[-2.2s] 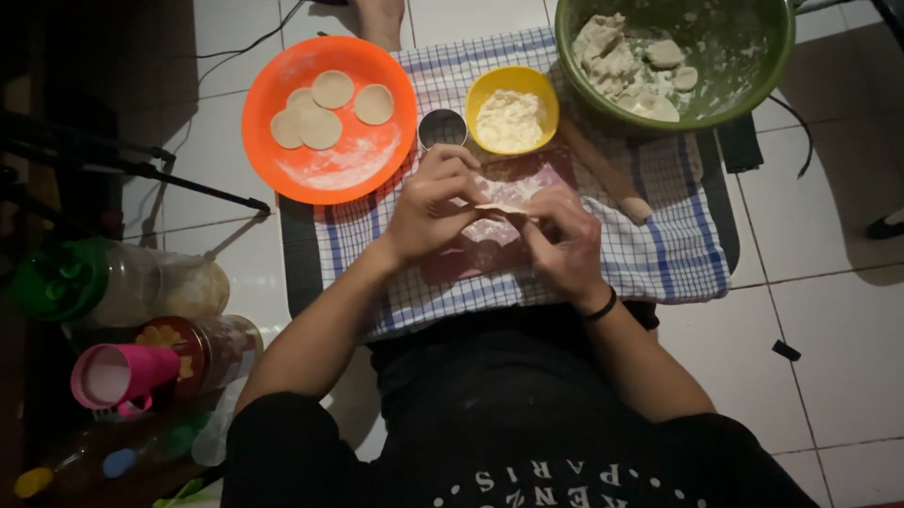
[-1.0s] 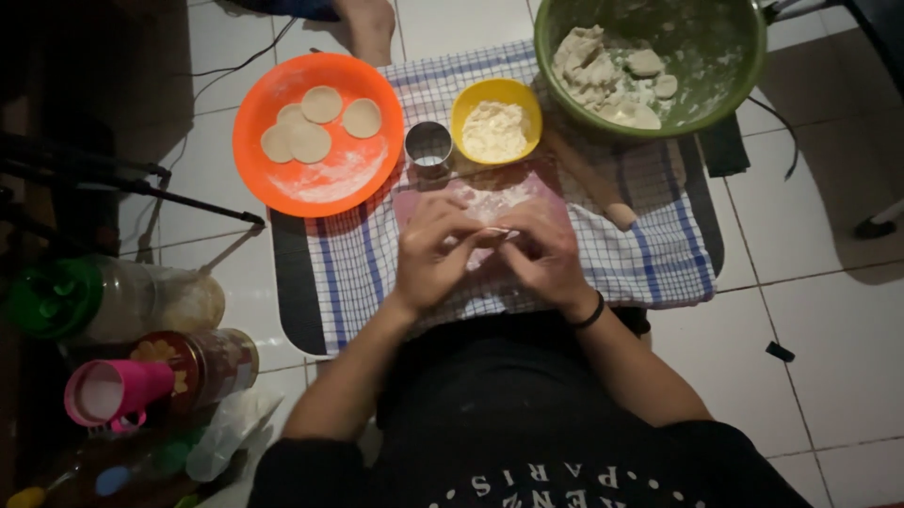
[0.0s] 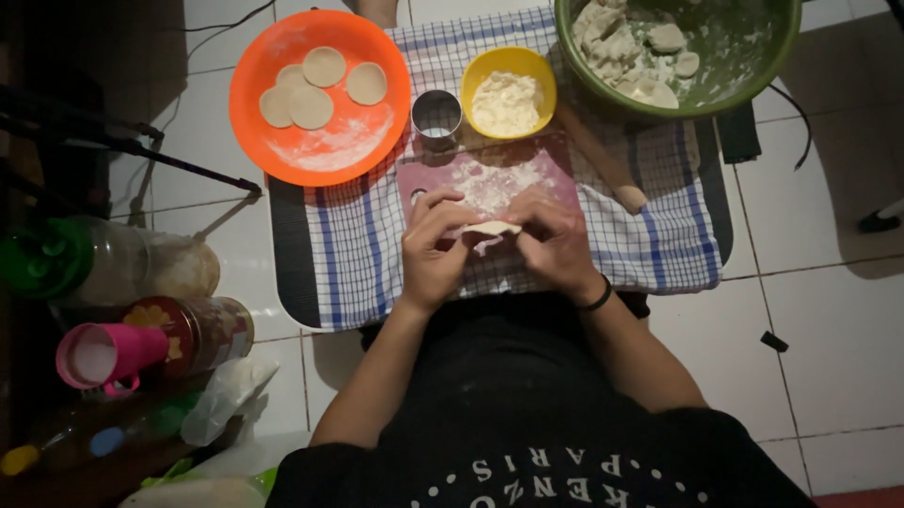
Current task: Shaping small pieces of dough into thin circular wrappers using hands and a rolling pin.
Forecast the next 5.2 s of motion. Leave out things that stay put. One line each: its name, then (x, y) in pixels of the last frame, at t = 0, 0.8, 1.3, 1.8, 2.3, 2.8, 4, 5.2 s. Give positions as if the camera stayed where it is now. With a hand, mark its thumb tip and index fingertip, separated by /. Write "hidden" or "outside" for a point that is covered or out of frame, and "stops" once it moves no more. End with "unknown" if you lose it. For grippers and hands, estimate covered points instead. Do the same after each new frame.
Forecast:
left hand: (491, 230)/(481, 222) (482, 221)/(471, 223) (473, 227)/(466, 231) (485, 232)/(477, 238) stops
right hand: (513, 228)/(506, 226) (500, 228)/(492, 213) (491, 232)/(492, 224) (490, 233)/(483, 232) (502, 229)/(497, 230) (503, 233)/(493, 236) (497, 234)/(493, 234) (489, 240)/(491, 235)

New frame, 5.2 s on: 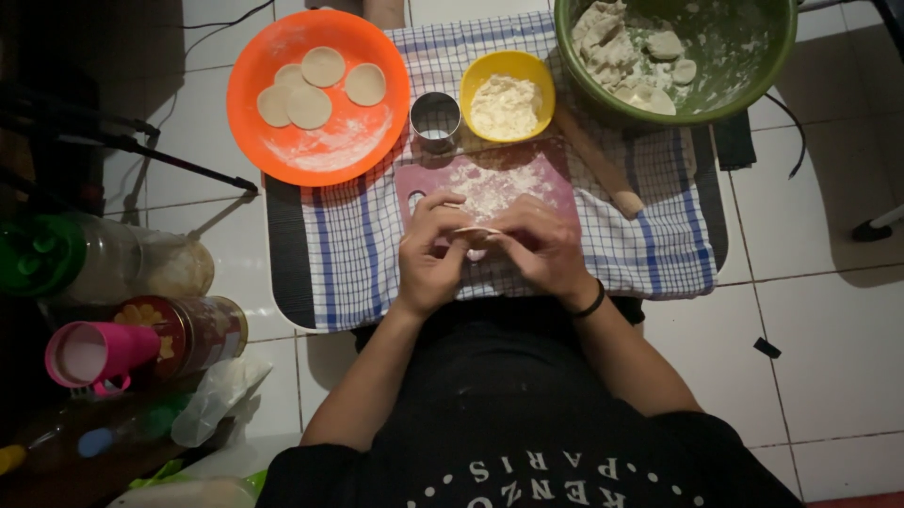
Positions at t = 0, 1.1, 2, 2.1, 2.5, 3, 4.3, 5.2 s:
left hand: (484, 227)/(477, 230) (494, 240)/(486, 229) (465, 221)/(468, 232) (462, 220)/(466, 228) (488, 233)/(473, 219) (488, 233)/(479, 232) (470, 218)/(469, 222) (481, 226)/(479, 225)

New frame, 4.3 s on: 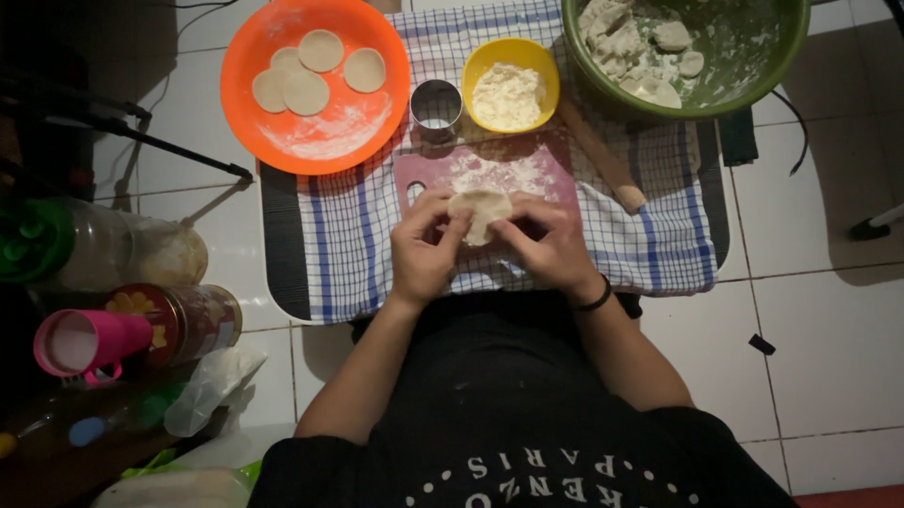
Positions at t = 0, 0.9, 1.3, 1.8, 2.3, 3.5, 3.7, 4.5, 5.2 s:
flattened round dough wrapper: (480, 214) (489, 231) (490, 233) (490, 238) (488, 238) (495, 237) (498, 234) (488, 224) (487, 231)
left hand: (471, 212)/(469, 217) (481, 220)/(480, 219) (483, 222)/(482, 224) (482, 225)/(481, 220) (477, 222)/(478, 219) (478, 224)/(480, 219) (480, 227)/(481, 225) (482, 231)/(470, 191) (480, 227)/(475, 237)
right hand: (491, 226)/(502, 228) (495, 223)/(498, 240) (493, 230)/(498, 246) (495, 229)/(500, 250) (492, 242)/(502, 257) (480, 261)/(487, 255) (482, 250)/(483, 252) (508, 222)/(514, 247) (497, 228)/(497, 236)

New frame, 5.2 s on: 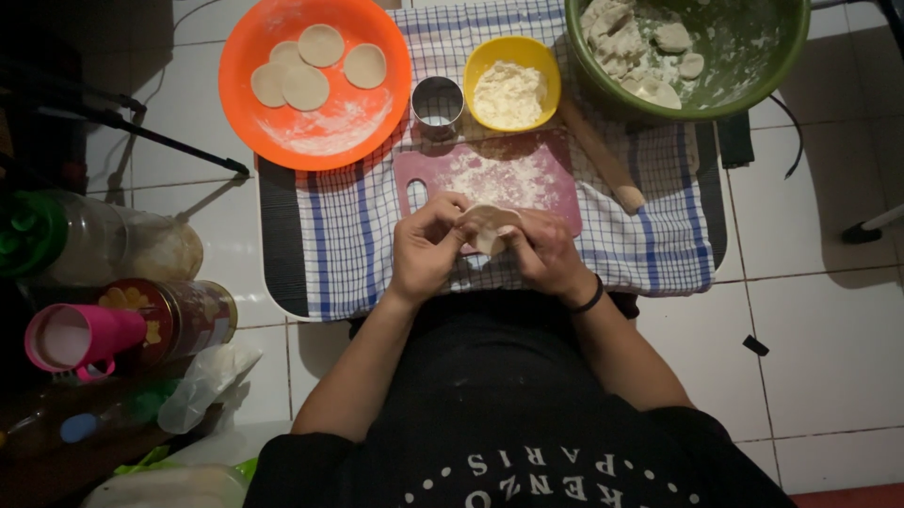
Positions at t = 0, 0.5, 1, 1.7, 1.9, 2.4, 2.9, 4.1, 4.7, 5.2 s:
left hand: (482, 223)/(477, 233) (488, 229)/(481, 238) (487, 224)/(484, 232) (467, 210)/(472, 231) (478, 217)/(480, 228) (481, 223)/(479, 245) (505, 248)/(499, 210) (498, 248)/(490, 206) (483, 227)/(484, 218) (494, 237)/(489, 206)
right hand: (499, 225)/(498, 232) (488, 244)/(487, 242) (483, 247)/(486, 251) (484, 244)/(502, 261) (478, 247)/(496, 251) (510, 222)/(511, 249) (519, 216)/(524, 246) (523, 217)/(530, 249) (513, 230)/(515, 256) (508, 228)/(511, 249)

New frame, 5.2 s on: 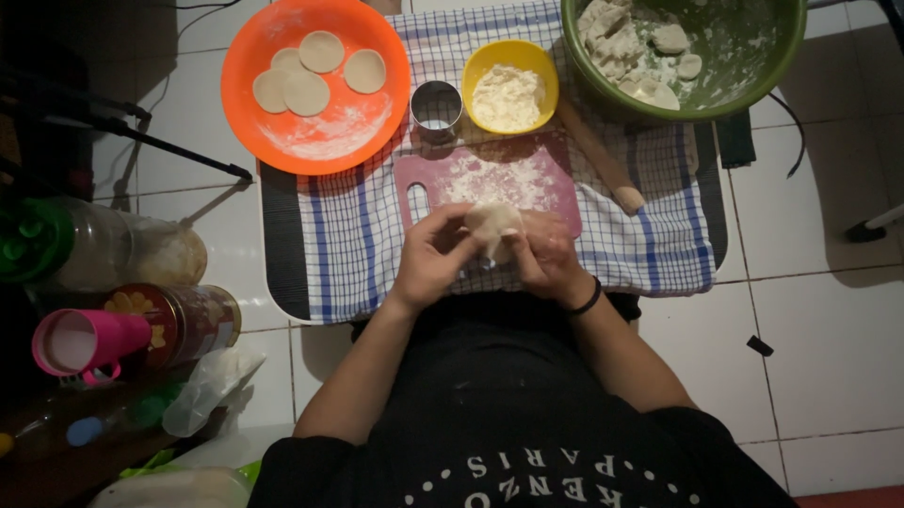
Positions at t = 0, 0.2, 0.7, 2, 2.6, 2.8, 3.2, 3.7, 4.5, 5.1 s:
right hand: (505, 230)/(509, 251) (493, 241)/(506, 246) (514, 221)/(518, 249) (500, 233)/(509, 248) (498, 256)/(508, 253) (494, 247)/(509, 257) (505, 226)/(510, 250) (510, 231)/(508, 253) (497, 245)/(512, 259) (479, 243)/(497, 263)

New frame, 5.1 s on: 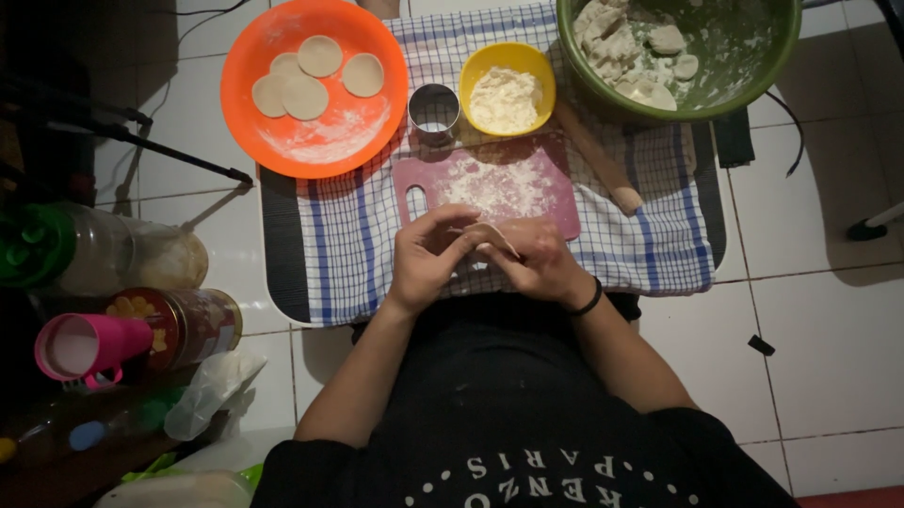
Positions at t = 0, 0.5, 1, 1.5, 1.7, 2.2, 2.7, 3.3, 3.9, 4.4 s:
flattened round dough wrapper: (487, 237) (476, 229) (473, 234) (476, 245) (472, 246) (467, 235) (480, 224) (487, 223) (486, 207) (486, 208)
left hand: (488, 235)/(480, 210) (484, 236)/(474, 207) (489, 244)/(483, 238) (474, 243)/(468, 243) (475, 243)/(463, 243) (466, 230)/(462, 236) (471, 224)/(465, 224) (478, 216)/(479, 220) (488, 217)/(489, 206) (490, 212)/(488, 206)
right hand: (477, 243)/(495, 263) (481, 245)/(494, 258) (484, 244)/(492, 255) (477, 250)/(478, 256) (470, 246)/(470, 250) (481, 245)/(474, 243) (493, 229)/(493, 228) (492, 226)/(483, 217) (489, 225)/(497, 220) (500, 217)/(500, 219)

